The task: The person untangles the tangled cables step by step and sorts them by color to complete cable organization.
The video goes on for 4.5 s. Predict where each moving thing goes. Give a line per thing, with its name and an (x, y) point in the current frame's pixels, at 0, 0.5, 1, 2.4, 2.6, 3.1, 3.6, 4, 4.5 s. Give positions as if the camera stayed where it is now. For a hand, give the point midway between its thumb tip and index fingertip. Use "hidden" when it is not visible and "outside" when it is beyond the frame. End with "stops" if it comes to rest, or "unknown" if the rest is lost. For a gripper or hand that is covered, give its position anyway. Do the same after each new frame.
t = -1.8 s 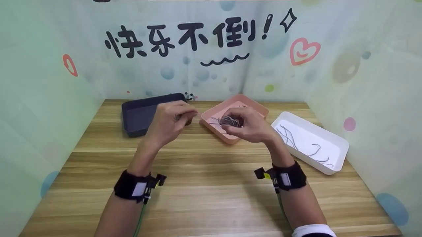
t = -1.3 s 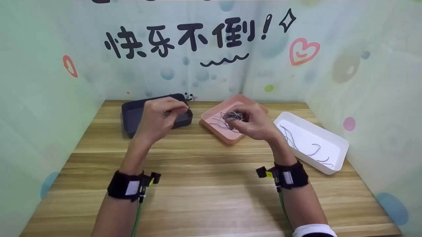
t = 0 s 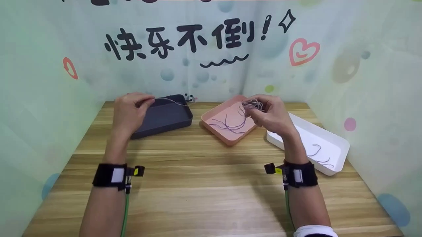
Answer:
thin white cable: (173, 101) (164, 106) (160, 128) stops
tangled white cable strand: (251, 105) (247, 107) (246, 107) (234, 115) (234, 116) (233, 117) (232, 119) (231, 120) (235, 119)
left hand: (154, 94) (153, 101) (158, 107) (222, 112) (220, 111) (213, 107) (209, 106) stops
right hand: (244, 103) (240, 105) (239, 106) (228, 111) (227, 111) (225, 116) (225, 119) stops

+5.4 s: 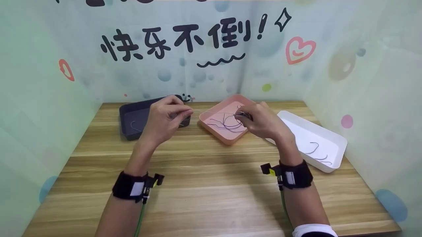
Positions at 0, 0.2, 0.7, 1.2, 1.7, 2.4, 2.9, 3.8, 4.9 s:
thin white cable: (212, 111) (213, 112) (209, 107) (173, 97) (164, 104) (149, 120) stops
thin white cable: hidden hidden hidden hidden hidden hidden hidden (227, 117) (214, 111)
tangled white cable strand: (242, 116) (242, 116) (244, 110) (251, 105) (251, 105) (249, 106) (248, 107) (238, 116) (234, 114)
left hand: (191, 107) (190, 108) (180, 103) (153, 89) (154, 99) (160, 100) (195, 97) (223, 112) (200, 105)
right hand: (237, 115) (238, 114) (238, 110) (244, 102) (243, 103) (240, 104) (239, 105) (228, 114) (232, 115)

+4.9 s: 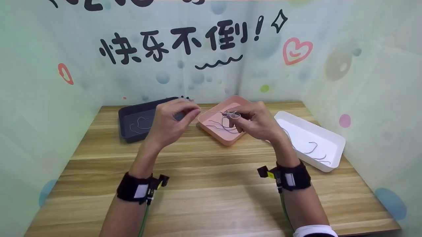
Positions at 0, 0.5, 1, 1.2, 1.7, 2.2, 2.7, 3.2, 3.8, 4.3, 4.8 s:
thin white cable: (211, 111) (209, 110) (207, 105) (203, 104) (196, 104) (195, 101) (208, 106) (210, 113) (205, 121) (196, 118) (176, 109)
tangled white cable strand: (231, 115) (231, 107) (233, 105) (235, 104) (240, 103) (240, 98) (233, 101) (231, 104) (228, 108) (233, 106) (239, 109)
left hand: (197, 106) (193, 108) (184, 105) (177, 103) (163, 102) (171, 110) (192, 109) (211, 115) (205, 117) (194, 113) (171, 106)
right hand: (229, 115) (230, 110) (236, 105) (240, 103) (246, 101) (246, 98) (239, 101) (237, 103) (234, 108) (237, 105) (244, 103)

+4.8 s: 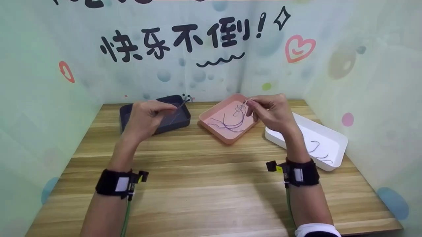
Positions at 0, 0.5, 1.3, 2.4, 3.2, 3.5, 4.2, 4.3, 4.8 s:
thin white cable: (177, 108) (166, 95) (163, 105) hidden (156, 113) stops
tangled white cable strand: (241, 107) (239, 108) (236, 110) (233, 106) (228, 108) (223, 107) (225, 106) (224, 106) (230, 98)
left hand: (173, 105) (164, 91) (155, 103) (191, 90) (219, 110) (211, 104) (205, 108) (203, 110) (207, 107)
right hand: (246, 101) (245, 101) (240, 105) (239, 101) (234, 105) (232, 107) (237, 106) (238, 105) (241, 99)

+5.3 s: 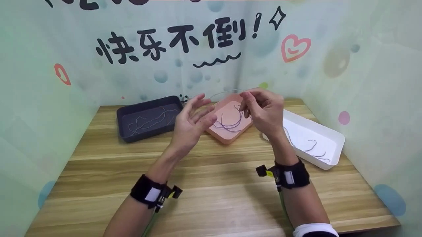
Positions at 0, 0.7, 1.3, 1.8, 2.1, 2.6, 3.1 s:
tangled white cable strand: (229, 91) (227, 93) (212, 94) (207, 103) (200, 110) (174, 105) hidden
left hand: (207, 101) (214, 110) (181, 92) (174, 100) (168, 108) (138, 105) unknown
right hand: (241, 92) (242, 92) (240, 96) (237, 104) (231, 107) (205, 98) unknown

